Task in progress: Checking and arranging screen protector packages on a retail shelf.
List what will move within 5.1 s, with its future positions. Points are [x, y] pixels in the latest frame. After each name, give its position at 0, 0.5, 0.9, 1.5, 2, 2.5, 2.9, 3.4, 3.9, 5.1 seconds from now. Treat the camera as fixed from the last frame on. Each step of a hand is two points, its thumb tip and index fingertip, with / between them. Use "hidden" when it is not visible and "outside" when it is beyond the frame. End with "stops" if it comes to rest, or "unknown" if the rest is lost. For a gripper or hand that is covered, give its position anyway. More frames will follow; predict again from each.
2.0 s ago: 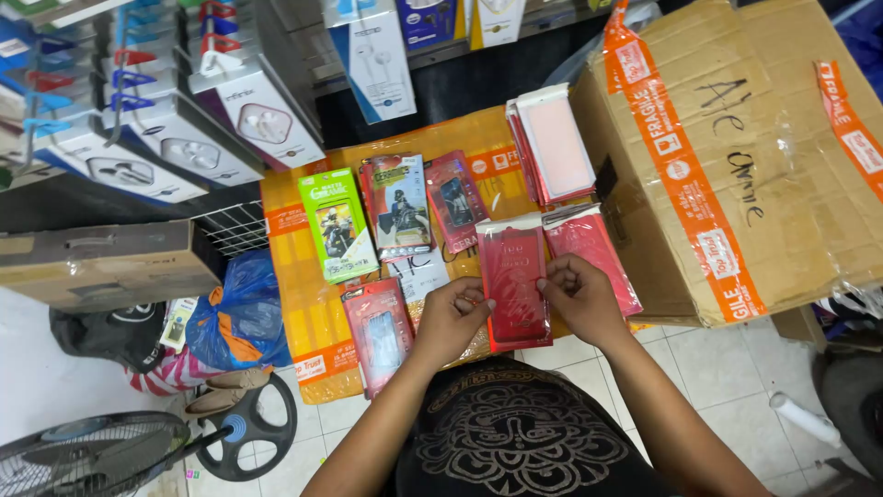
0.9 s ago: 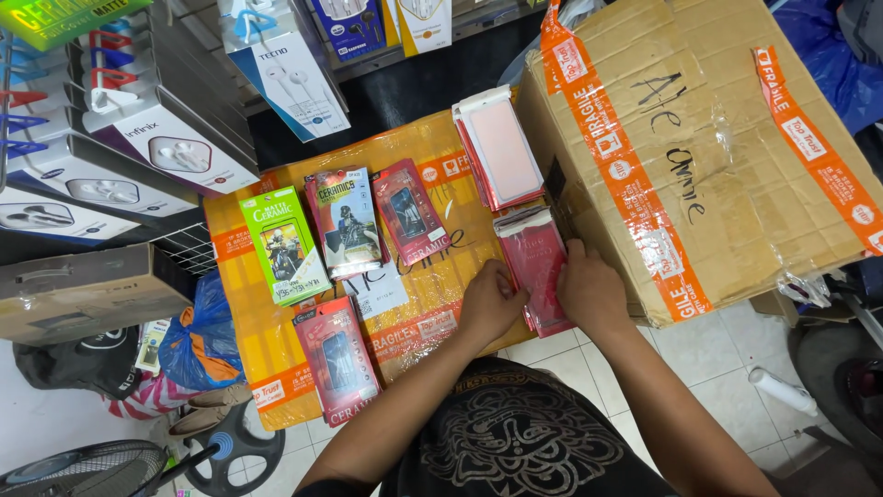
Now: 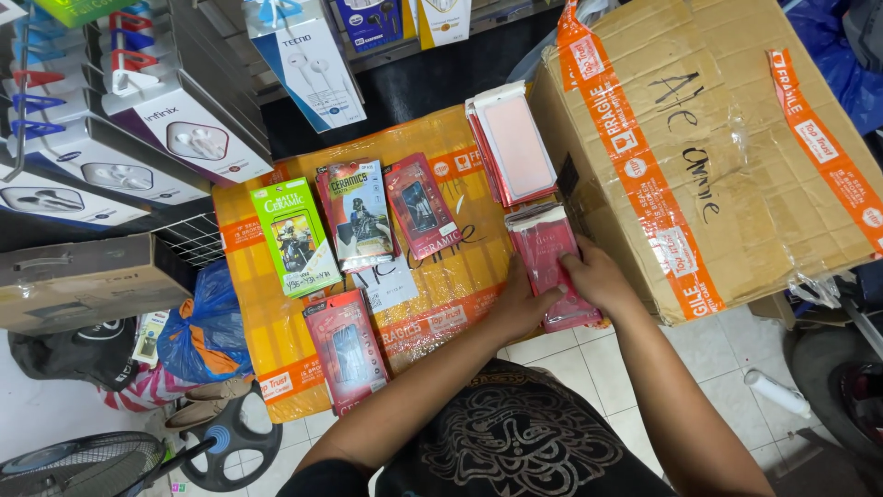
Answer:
red screen protector package: [550, 268] [523, 282] stops
red screen protector package with wipe sachets: [421, 206] [421, 206] [418, 212] [438, 209] [426, 261] [417, 297] [420, 294] [421, 293] [410, 298] [414, 301]
left hand: [562, 291]/[520, 250] [469, 280]/[417, 245] [457, 286]/[414, 254] [455, 278]/[413, 241] [412, 290]/[419, 290] [402, 332]/[418, 281] [430, 323]/[409, 310] [402, 322]/[383, 292] [426, 346]/[371, 285] [415, 337]/[378, 286]
right hand: [563, 254]/[562, 243] [479, 249]/[477, 231] [451, 238]/[453, 226] [476, 237]/[477, 234] [470, 287]/[468, 286] [445, 301]/[439, 292] [453, 302]/[439, 297] [459, 298]/[453, 292] [456, 288]/[456, 280] [467, 277]/[456, 274]

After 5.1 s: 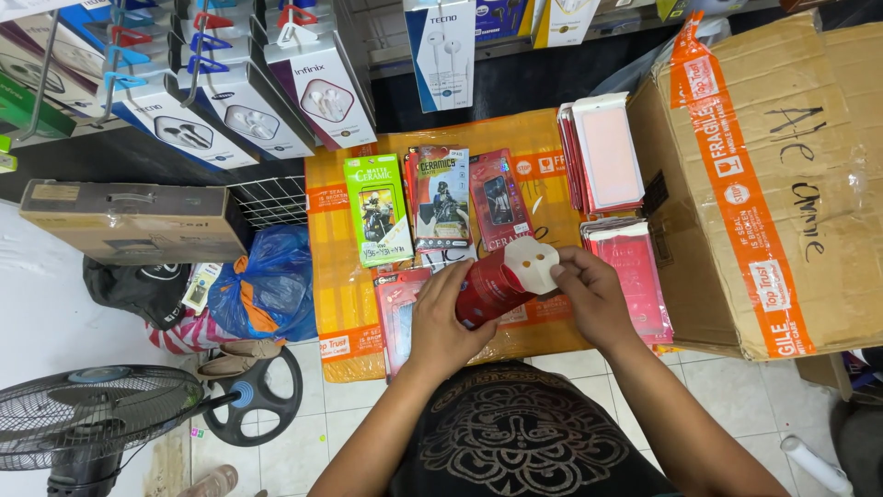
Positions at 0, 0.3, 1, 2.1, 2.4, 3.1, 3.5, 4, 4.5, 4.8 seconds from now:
red screen protector package with wipe sachets: [499, 283] [499, 282] [506, 275] [507, 284] [511, 289] [522, 284] [557, 292] [632, 286] [631, 278] [628, 278]
left hand: [494, 317]/[470, 261] [489, 315]/[467, 260] [489, 315]/[463, 255] [471, 302]/[476, 281] [484, 305]/[488, 277] [499, 306]/[500, 272] [535, 302]/[529, 283] [612, 295]/[607, 276] [616, 285]/[603, 263] [604, 282]/[590, 263]
right hand: [555, 269]/[543, 265] [530, 294]/[531, 281] [576, 257]/[576, 258] [577, 259]/[580, 261] [536, 274]/[539, 257] [551, 294]/[556, 271] [589, 300]/[593, 281] [676, 287]/[678, 269] [665, 283]/[671, 265] [671, 280]/[673, 261]

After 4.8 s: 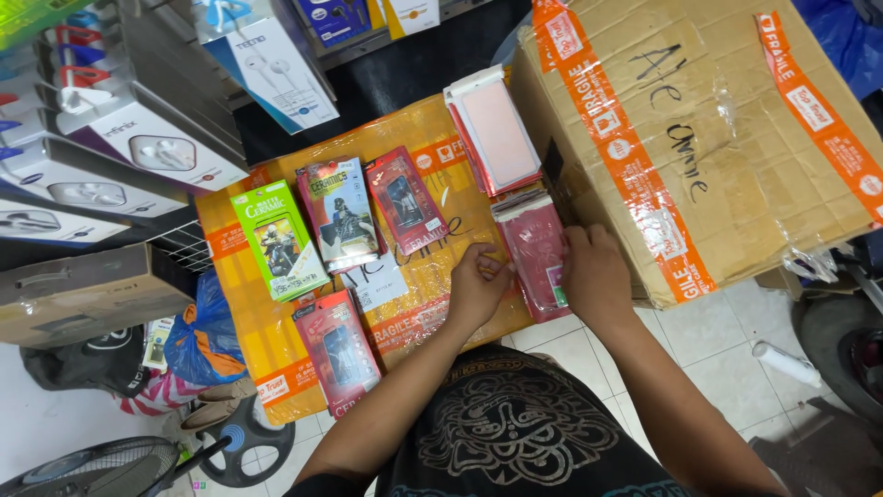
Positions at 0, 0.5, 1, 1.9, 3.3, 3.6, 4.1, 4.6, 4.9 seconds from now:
red screen protector package: [406, 200] [406, 200] [404, 210] [411, 273] [386, 303] [384, 308] [388, 312] [380, 317] [389, 309]
left hand: [513, 266]/[498, 250] [440, 297]/[423, 275] [441, 288]/[402, 258] [390, 311]/[396, 304] [389, 338]/[337, 288] [389, 340]/[341, 293] [390, 344]/[341, 300] [386, 345]/[342, 304] [396, 344]/[339, 301]
right hand: [568, 252]/[565, 233] [437, 232]/[442, 217] [423, 237]/[438, 215] [442, 292]/[443, 291] [420, 312]/[418, 293] [409, 327]/[405, 277] [436, 301]/[426, 271] [406, 323]/[406, 318] [446, 277]/[446, 276]

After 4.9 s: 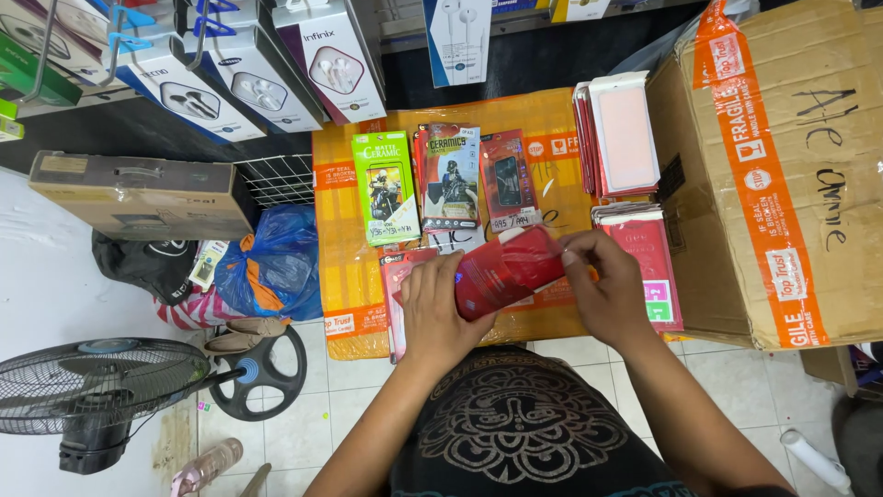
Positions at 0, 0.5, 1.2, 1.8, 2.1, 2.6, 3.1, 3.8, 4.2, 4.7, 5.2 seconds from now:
red screen protector package: [497, 275] [509, 278] [512, 273] [511, 262] [514, 263] [528, 266] [614, 279] [642, 271] stops
left hand: [494, 310]/[459, 252] [486, 305]/[476, 262] [485, 290]/[491, 276] [489, 282]/[491, 269] [492, 284]/[494, 267] [504, 284]/[501, 261] [582, 285]/[579, 275] [619, 281]/[601, 280] [619, 277]/[602, 274] [540, 251]/[519, 224] [523, 242]/[493, 209]
right hand: [565, 259]/[565, 258] [560, 246]/[560, 241] [549, 261]/[545, 246] [543, 267]/[557, 234] [544, 267]/[550, 236] [556, 268]/[563, 243] [639, 280]/[647, 264] [672, 272]/[677, 257] [673, 268]/[678, 251] [571, 239]/[574, 221] [537, 213]/[538, 196]

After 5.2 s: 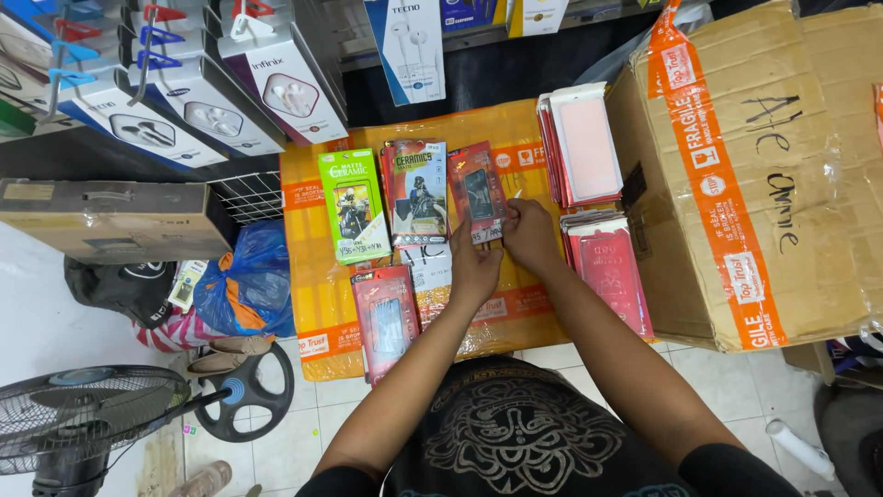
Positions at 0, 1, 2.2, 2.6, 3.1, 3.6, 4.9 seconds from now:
red screen protector package with handwritten label: [479, 192] [481, 248] [455, 256] [451, 253] [445, 259] stops
left hand: [495, 248]/[465, 216] [462, 287]/[458, 278] [470, 305]/[466, 274] [467, 303]/[463, 272] [466, 301]/[458, 278] [471, 306]/[464, 286] [467, 303]/[462, 279]
right hand: [508, 218]/[508, 202] [511, 293]/[518, 282] [531, 265]/[529, 261] [525, 264]/[524, 260] [522, 265]/[525, 260] [524, 267]/[527, 265] [520, 269]/[518, 259]

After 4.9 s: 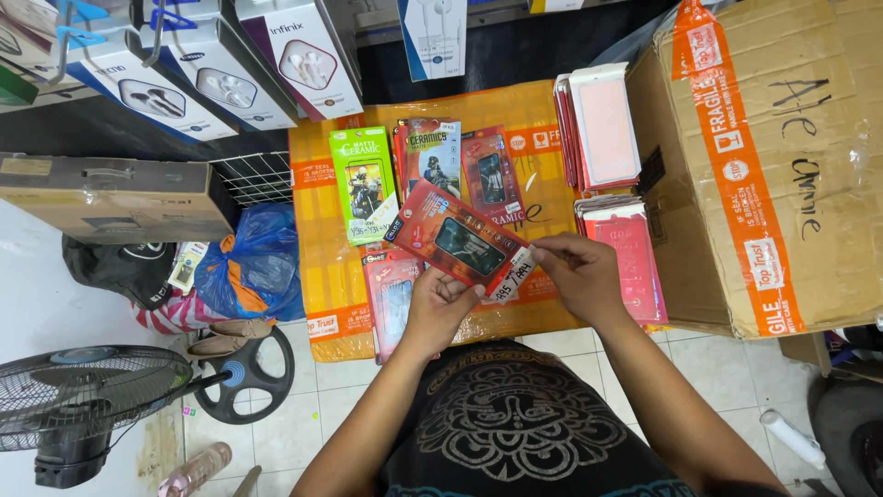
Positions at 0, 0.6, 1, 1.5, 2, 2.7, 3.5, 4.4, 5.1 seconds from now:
red screen protector package with handwritten label: [464, 243] [467, 237] [499, 252] [497, 252] [497, 275] [490, 258] [495, 256] [502, 259] [512, 265]
left hand: [481, 287]/[477, 263] [476, 285]/[477, 256] [471, 284]/[476, 264] [500, 304]/[472, 224] [469, 280]/[483, 272] [483, 294]/[459, 230] [487, 293]/[463, 235] [494, 296]/[469, 233] [485, 291]/[483, 237]
right hand: [536, 254]/[534, 244] [558, 231]/[533, 230] [533, 252]/[532, 252] [526, 276]/[527, 260] [543, 241]/[541, 239] [506, 277]/[519, 230] [551, 241]/[556, 220] [552, 248]/[549, 250] [570, 232]/[569, 229]

